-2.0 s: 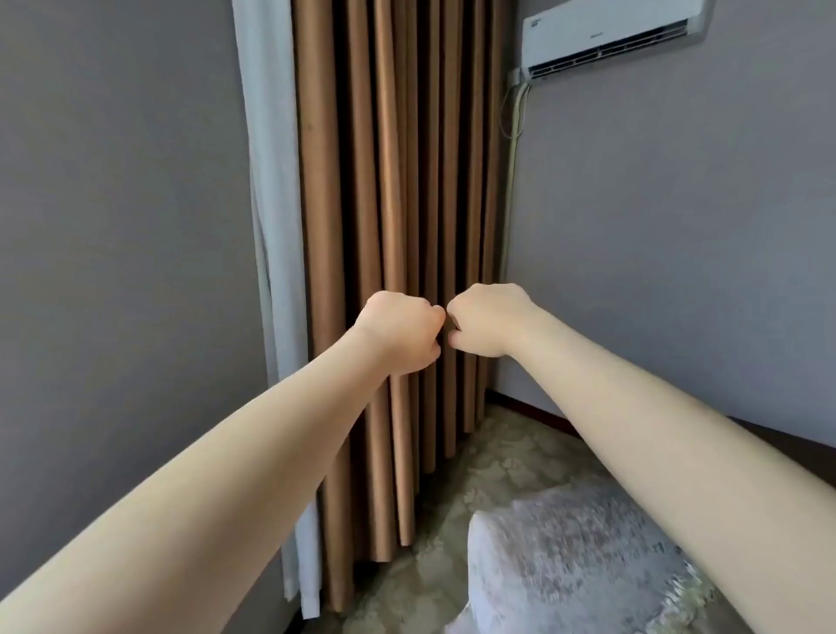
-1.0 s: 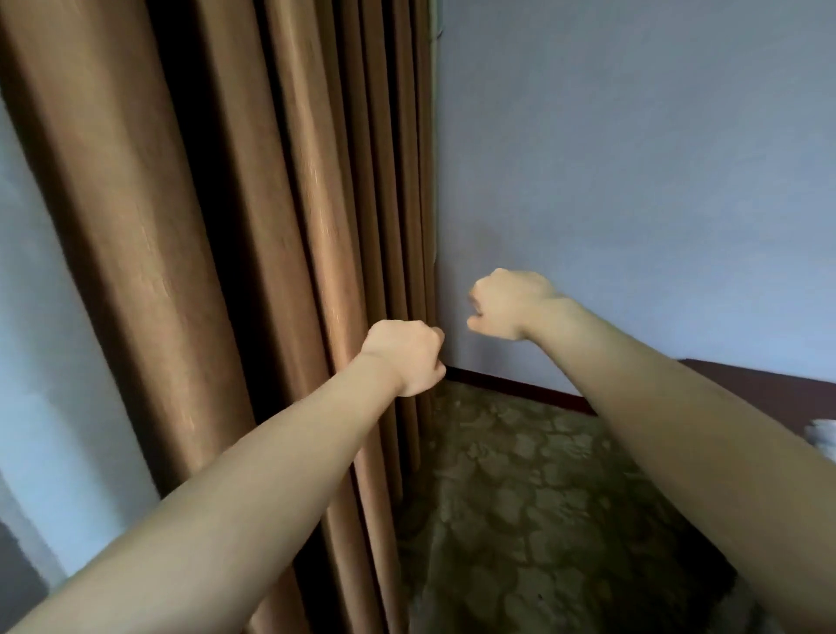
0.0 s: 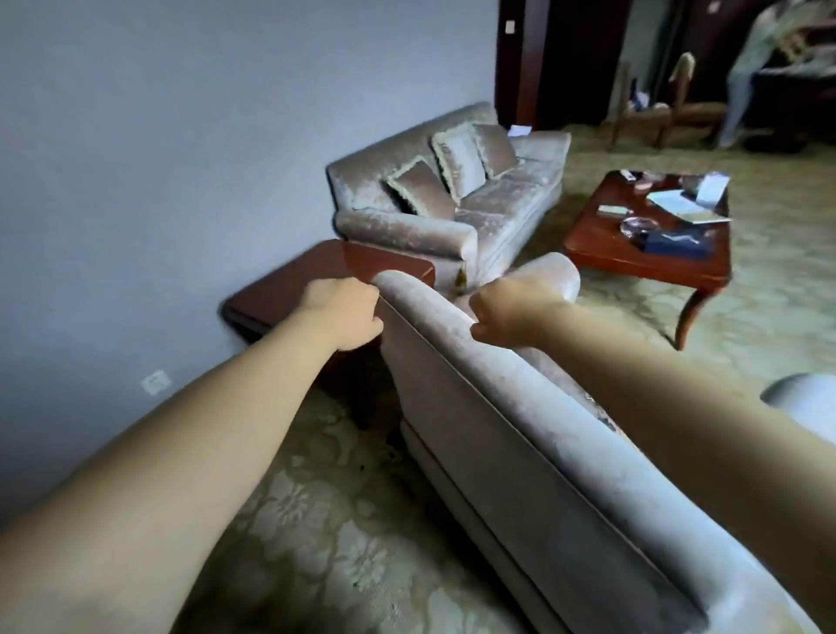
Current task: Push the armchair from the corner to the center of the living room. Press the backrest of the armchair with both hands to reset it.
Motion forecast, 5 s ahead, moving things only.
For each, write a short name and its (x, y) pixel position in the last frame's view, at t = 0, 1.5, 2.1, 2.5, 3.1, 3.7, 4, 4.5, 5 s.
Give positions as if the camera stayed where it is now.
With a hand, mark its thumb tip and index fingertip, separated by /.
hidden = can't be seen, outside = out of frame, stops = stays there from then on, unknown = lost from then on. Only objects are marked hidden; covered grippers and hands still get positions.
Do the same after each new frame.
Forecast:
grey velvet armchair: (549, 451) (527, 353) (547, 362) (555, 383) (596, 378) (605, 386) (603, 387) (613, 383) (598, 381)
left hand: (380, 309)/(367, 302) (488, 340)/(494, 334) (622, 461)/(627, 449) (655, 480)/(655, 485) (730, 497)/(740, 507) (745, 497)/(748, 508) (761, 500)/(749, 505) (772, 489)/(768, 501) (742, 459)/(715, 450)
right hand: (466, 321)/(479, 315) (544, 368)/(548, 383) (669, 473)/(691, 505) (672, 475)/(683, 503) (738, 475)/(741, 500) (756, 476)/(763, 503) (764, 478)/(772, 507) (792, 476)/(801, 510) (775, 470)/(792, 494)

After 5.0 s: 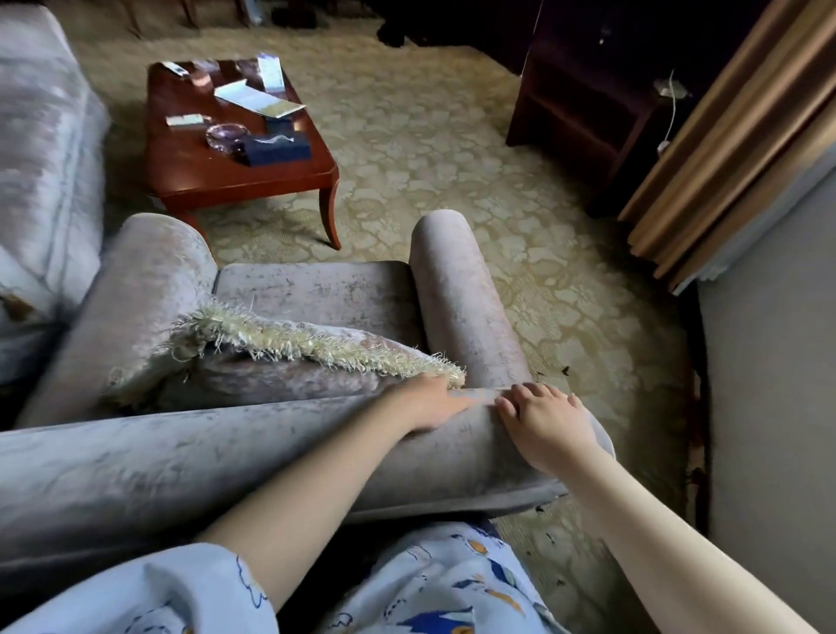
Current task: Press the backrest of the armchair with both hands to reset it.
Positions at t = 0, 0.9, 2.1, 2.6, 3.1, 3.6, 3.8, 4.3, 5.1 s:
grey velvet armchair: (307, 386) (288, 369) (302, 387) (332, 367) (337, 374) (341, 368) (348, 360) stops
left hand: (471, 399)/(443, 391) (326, 395)/(303, 407) (346, 393)/(321, 404) (348, 378)/(323, 393) (366, 379)/(332, 386) (365, 375)/(328, 388) (370, 367)/(337, 381) (375, 369)/(339, 383) (389, 359)/(355, 369)
right hand: (498, 396)/(510, 399) (334, 398)/(337, 402) (398, 384)/(416, 387) (403, 378)/(414, 396) (413, 377)/(425, 386) (416, 376)/(427, 386) (423, 363)/(431, 373) (425, 367)/(435, 378) (452, 353)/(467, 364)

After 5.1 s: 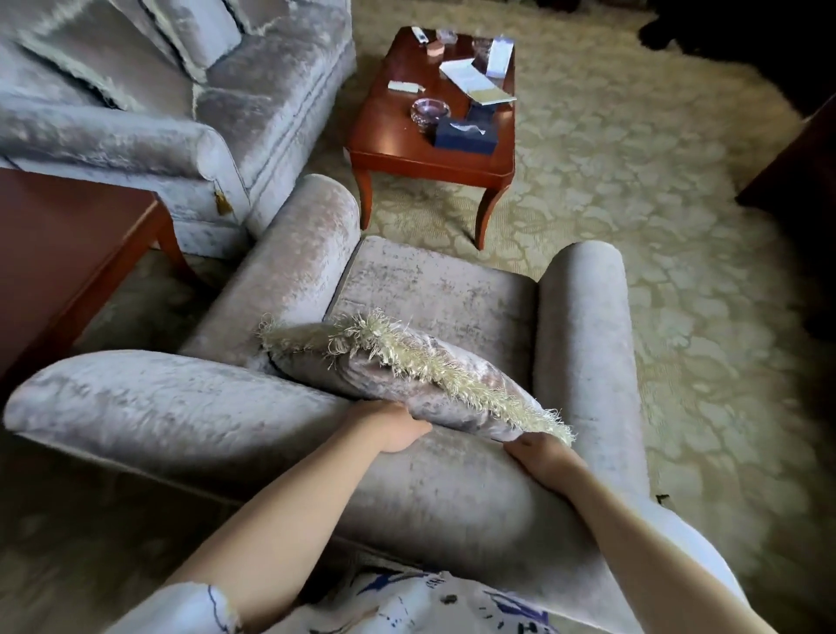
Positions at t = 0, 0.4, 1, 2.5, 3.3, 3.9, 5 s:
grey velvet armchair: (398, 399) (407, 391) (430, 392) (445, 372) (419, 373) (377, 352) (387, 367)
left hand: (432, 420)/(402, 406) (438, 424)/(406, 404) (455, 417)/(416, 399) (478, 391)/(440, 386) (340, 383)/(312, 374) (241, 373)/(249, 369) (320, 371)/(306, 360)
right hand: (505, 444)/(516, 464) (494, 438)/(500, 447) (516, 432)/(517, 444) (535, 407)/(543, 421) (344, 380)/(359, 376) (257, 370)/(280, 382) (418, 388)/(434, 397)

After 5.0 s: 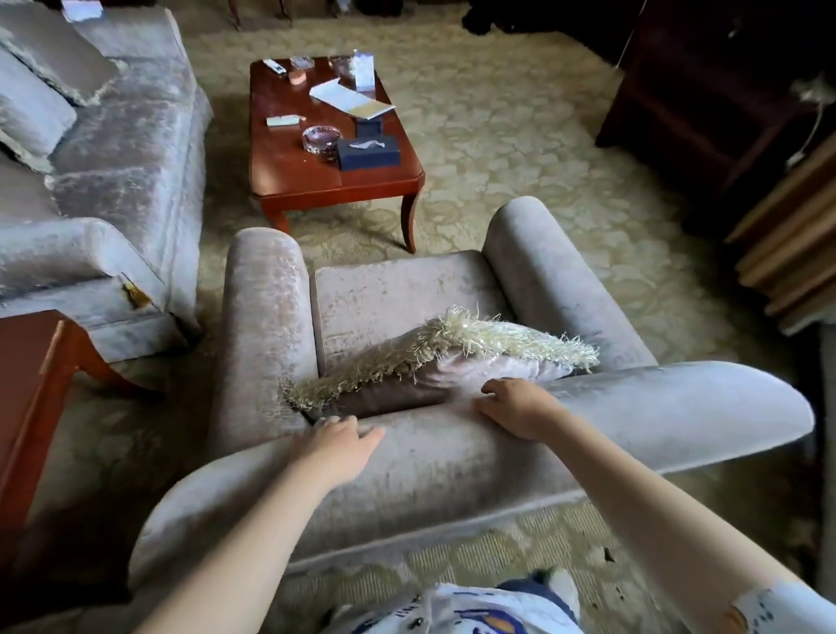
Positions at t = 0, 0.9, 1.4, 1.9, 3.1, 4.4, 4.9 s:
grey velvet armchair: (438, 392) (491, 371) (497, 347) (512, 352) (499, 365) (444, 360) (467, 360)
left hand: (381, 423)/(350, 419) (566, 384)/(511, 378) (574, 367)/(532, 381) (583, 361)/(536, 370) (511, 378)/(470, 394) (338, 406)/(306, 402) (434, 386)/(400, 382)
right hand: (477, 400)/(488, 402) (586, 370)/(589, 370) (578, 370)/(571, 367) (599, 357)/(597, 365) (507, 372)/(505, 378) (358, 397)/(370, 393) (524, 367)/(532, 374)

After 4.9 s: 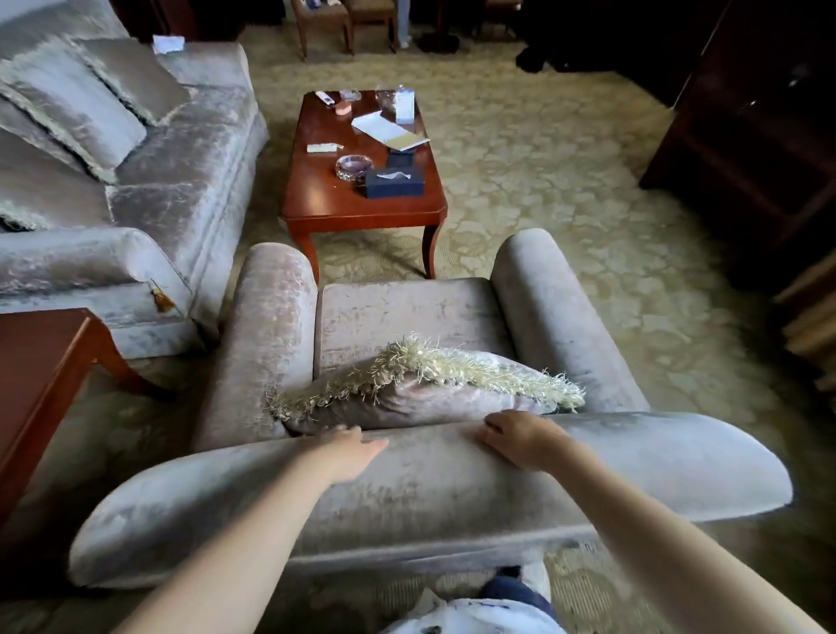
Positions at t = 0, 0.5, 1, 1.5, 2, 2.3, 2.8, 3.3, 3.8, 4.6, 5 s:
grey velvet armchair: (425, 412) (468, 400) (485, 379) (490, 398) (487, 382) (490, 396) (467, 397) (401, 409) (390, 376) (387, 392) (385, 397)
left hand: (382, 437)/(356, 425) (576, 409)/(552, 398) (576, 397)/(546, 394) (583, 405)/(547, 404) (588, 390)/(557, 393) (596, 392)/(553, 382) (404, 421)/(370, 415) (247, 453)/(244, 444) (243, 440)/(246, 442) (241, 448)/(244, 439) (236, 447)/(244, 436)
right hand: (482, 428)/(494, 436) (587, 416)/(581, 419) (612, 402)/(581, 393) (607, 405)/(595, 405) (610, 384)/(609, 395) (617, 394)/(628, 407) (418, 423)/(418, 424) (271, 442)/(278, 437) (289, 424)/(294, 422) (270, 432)/(292, 439) (267, 433)/(288, 433)

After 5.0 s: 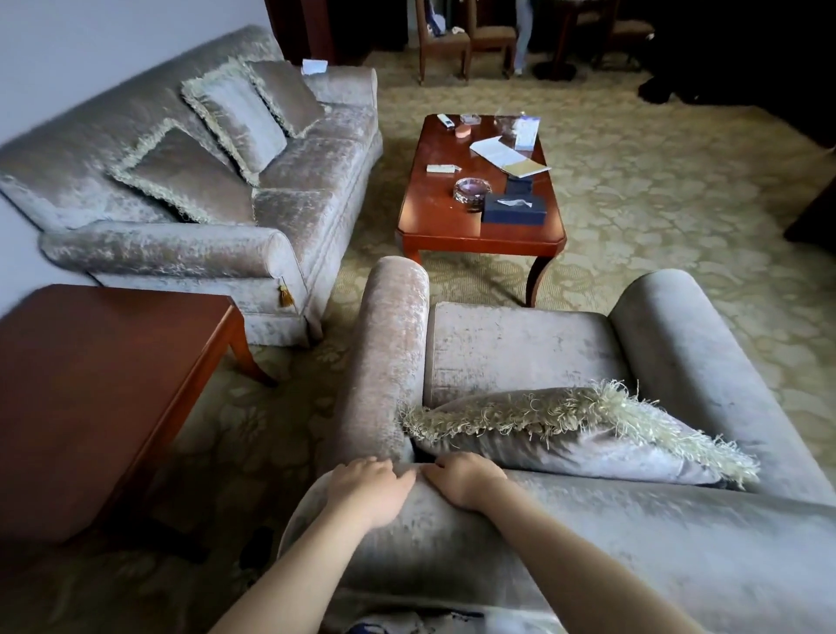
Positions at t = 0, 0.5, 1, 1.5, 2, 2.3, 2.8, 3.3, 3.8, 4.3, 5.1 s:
grey velvet armchair: (549, 451) (573, 461) (624, 467) (658, 452) (651, 432) (665, 472) (639, 471) (585, 461) (542, 417) (564, 447) (660, 495)
left hand: (395, 473)/(393, 460) (417, 464)/(392, 458) (699, 494)/(629, 471) (797, 503)/(720, 466) (777, 489)/(715, 476) (815, 502)/(730, 472) (791, 513)/(701, 471) (425, 479)/(383, 453) (397, 464)/(383, 460) (386, 471)/(395, 462) (719, 523)/(655, 478)
right hand: (423, 465)/(433, 465) (464, 472)/(471, 465) (708, 498)/(710, 508) (799, 499)/(786, 498) (791, 489)/(782, 497) (827, 502)/(818, 513) (789, 489)/(781, 492) (452, 487)/(456, 484) (410, 457)/(413, 466) (461, 469)/(473, 478) (779, 563)/(757, 508)

